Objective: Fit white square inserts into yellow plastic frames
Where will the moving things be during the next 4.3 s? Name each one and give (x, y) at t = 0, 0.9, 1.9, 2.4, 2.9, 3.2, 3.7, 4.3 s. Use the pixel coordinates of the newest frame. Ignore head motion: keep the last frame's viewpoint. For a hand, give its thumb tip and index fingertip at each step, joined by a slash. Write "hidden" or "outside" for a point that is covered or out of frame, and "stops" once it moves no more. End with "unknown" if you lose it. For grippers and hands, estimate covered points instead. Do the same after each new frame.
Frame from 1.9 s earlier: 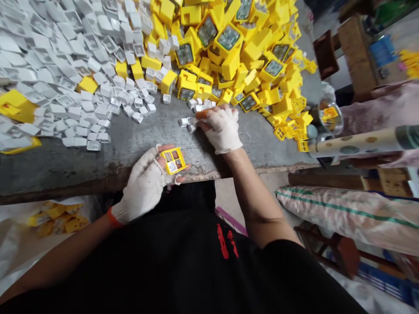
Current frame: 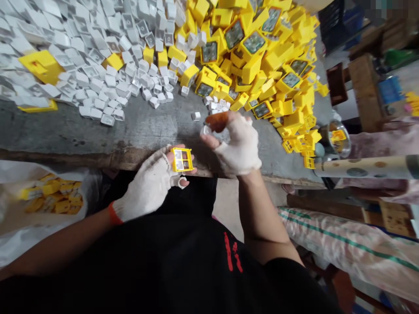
yellow four-slot frame: (183, 160) (176, 160) (181, 156) (183, 155) (194, 165) (196, 170) (194, 172) (179, 175)
yellow plastic housing: hidden hidden hidden hidden (240, 144) (233, 151) (208, 173) (190, 178)
white square insert: (179, 165) (174, 165) (177, 161) (178, 159) (190, 169) (191, 173) hidden hidden
white square insert: (178, 155) (173, 155) (177, 151) (179, 150) (191, 159) (193, 163) hidden hidden
white square insert: (207, 130) (180, 155) (185, 152) (187, 151) (199, 161) (200, 166) hidden hidden
white square insert: (196, 116) hidden hidden (180, 161) (191, 170) (195, 172) hidden hidden
left hand: (177, 148)/(180, 150) (170, 151)/(171, 150) unknown
right hand: (196, 133)/(201, 127) (194, 120)/(189, 116) (213, 175)/(209, 158) unknown

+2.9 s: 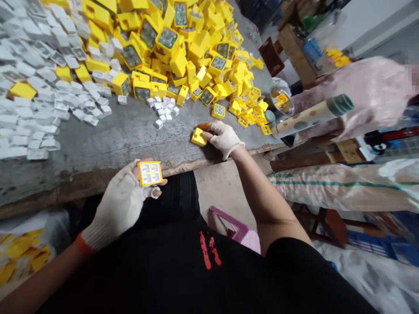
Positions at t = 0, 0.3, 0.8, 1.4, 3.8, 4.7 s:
yellow four-slot frame: (150, 173) (152, 177) (147, 181) (136, 188) hidden hidden
yellow four-slot frame: hidden hidden hidden hidden (247, 116) (132, 179)
yellow plastic housing: (199, 137) (188, 146) (160, 177) (149, 187) hidden hidden
left hand: (148, 167)/(146, 165) (144, 167)/(148, 164) (148, 175)/(148, 168) (151, 185)/(149, 174) (142, 180)/(145, 174) (128, 170)/(131, 164)
right hand: (197, 135)/(195, 129) (183, 161)/(180, 139) (159, 196)/(148, 167) (145, 199)/(142, 170) (242, 97)/(241, 99) (172, 123)/(169, 115)

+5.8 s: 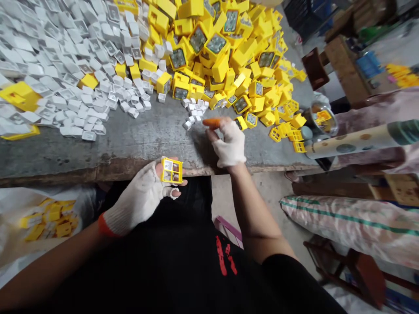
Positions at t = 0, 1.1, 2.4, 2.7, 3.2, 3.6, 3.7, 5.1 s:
yellow four-slot frame: (172, 171) (174, 170) (176, 172) (175, 177) (166, 168) (174, 172) (175, 173) (176, 180)
white square insert: (168, 166) (170, 165) (172, 166) (172, 173) (161, 164) (170, 168) (171, 170) (172, 176)
white square insert: hidden (199, 150) (198, 161) (176, 180) (171, 172) (179, 175) (180, 176) (181, 185)
white square insert: hidden (193, 129) (193, 129) (193, 129) (192, 129) (199, 163) (194, 172) (174, 191)
white square insert: hidden (185, 131) (185, 131) (185, 131) (185, 131) (185, 131) (185, 131) (192, 171)
left hand: (170, 160)/(175, 164) (168, 159)/(175, 163) (172, 162)/(176, 163) (179, 171)/(175, 164) (166, 159)/(163, 160) (173, 165)/(171, 161) (175, 168)/(173, 161) (176, 173)/(177, 169)
right hand: (202, 132)/(196, 126) (202, 155)/(200, 148) (195, 161)/(192, 158) (179, 191)/(176, 185) (189, 133)/(185, 127) (199, 169)/(197, 159) (194, 176)/(192, 166) (181, 180)/(192, 167)

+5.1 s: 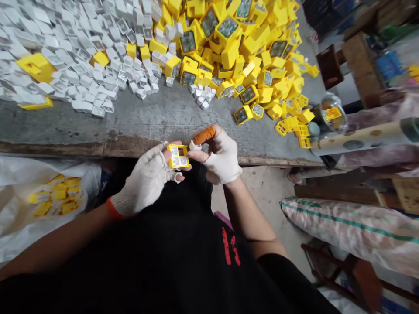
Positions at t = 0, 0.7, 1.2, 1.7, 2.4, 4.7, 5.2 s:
yellow four-slot frame: (179, 156) (177, 151) (178, 150) (171, 149) (172, 158) hidden hidden
yellow four-slot frame: hidden hidden hidden hidden hidden (260, 116) (157, 133)
yellow plastic housing: (242, 115) (242, 115) (220, 116) (212, 123) (182, 157) hidden hidden
white square insert: (175, 152) (173, 147) (174, 145) (167, 144) hidden hidden hidden
white square insert: (183, 160) (181, 156) (181, 156) (175, 154) hidden hidden hidden
white square insert: (176, 161) (176, 153) (176, 154) (166, 154) hidden hidden hidden
white square insert: (195, 146) (181, 145) (182, 145) (174, 144) hidden hidden hidden
left hand: (179, 147)/(180, 147) (176, 142)/(176, 143) (181, 142)/(175, 143) (170, 139)/(172, 142) (177, 150)/(181, 143) (172, 151)/(172, 147) (155, 121)/(161, 128)
right hand: (184, 152)/(194, 147) (211, 133)/(207, 125) (215, 121)/(218, 111) (207, 135)/(204, 116) (182, 175)/(176, 147) (252, 109)/(249, 120) (209, 109)/(209, 105)

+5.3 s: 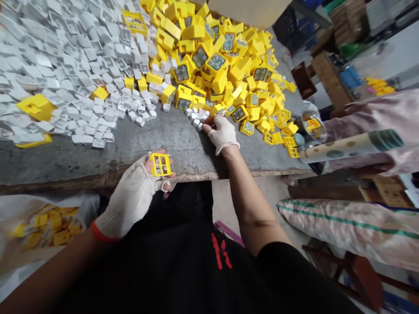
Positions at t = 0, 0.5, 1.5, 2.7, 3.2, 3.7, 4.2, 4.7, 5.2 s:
yellow four-slot frame: (161, 165) (170, 172) (163, 177) (164, 180) (155, 182) (154, 181) (149, 181) (142, 177) (158, 181)
white square insert: (204, 127) (170, 166) (159, 172) (160, 175) (150, 178) (148, 177) (144, 179) (135, 174) (152, 178)
white square insert: hidden hidden hidden (181, 156) (157, 176) (156, 176) (149, 175) (143, 171) (159, 175)
white square insert: hidden hidden hidden hidden hidden hidden (159, 184) (141, 183) (156, 187)
white square insert: hidden hidden hidden hidden hidden (160, 139) (160, 139) (161, 137) (169, 175)
left hand: (159, 154)/(162, 156) (168, 167)/(171, 166) (159, 169)/(162, 172) (158, 171)/(162, 174) (151, 175)/(152, 172) (148, 172)/(148, 173) (151, 180)/(143, 172) (134, 170)/(136, 168) (153, 178)/(150, 173)
right hand: (203, 127)/(204, 125) (166, 173)/(167, 170) (189, 143)/(188, 125) (174, 161)/(181, 156) (188, 149)/(178, 143) (174, 147)/(169, 139) (157, 191)/(157, 182) (162, 138)/(163, 131) (166, 181)/(167, 175)

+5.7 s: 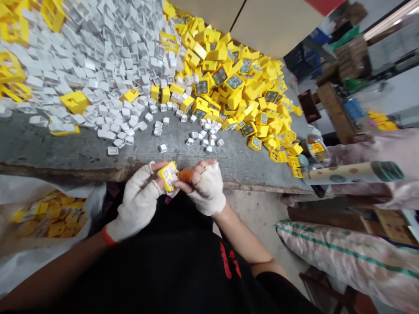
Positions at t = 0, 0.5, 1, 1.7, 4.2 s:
yellow four-slot frame: (170, 175) (163, 170) (171, 179) (177, 185) hidden
yellow plastic housing: (200, 109) (200, 107) (202, 164) (191, 185) hidden
white square insert: (166, 174) (158, 166) (168, 175) hidden hidden
white square insert: (171, 170) (165, 164) (175, 174) hidden hidden
white square insert: (169, 181) (161, 175) (169, 184) hidden hidden
white square insert: (174, 178) (168, 172) (177, 185) hidden hidden
left hand: (171, 176)/(165, 166) (161, 165)/(156, 162) (174, 176)/(163, 170) (181, 179)/(179, 173) unknown
right hand: (169, 184)/(171, 180) (203, 114)/(200, 103) (214, 165)/(206, 162) (189, 199)/(186, 168) (283, 135)/(282, 133)

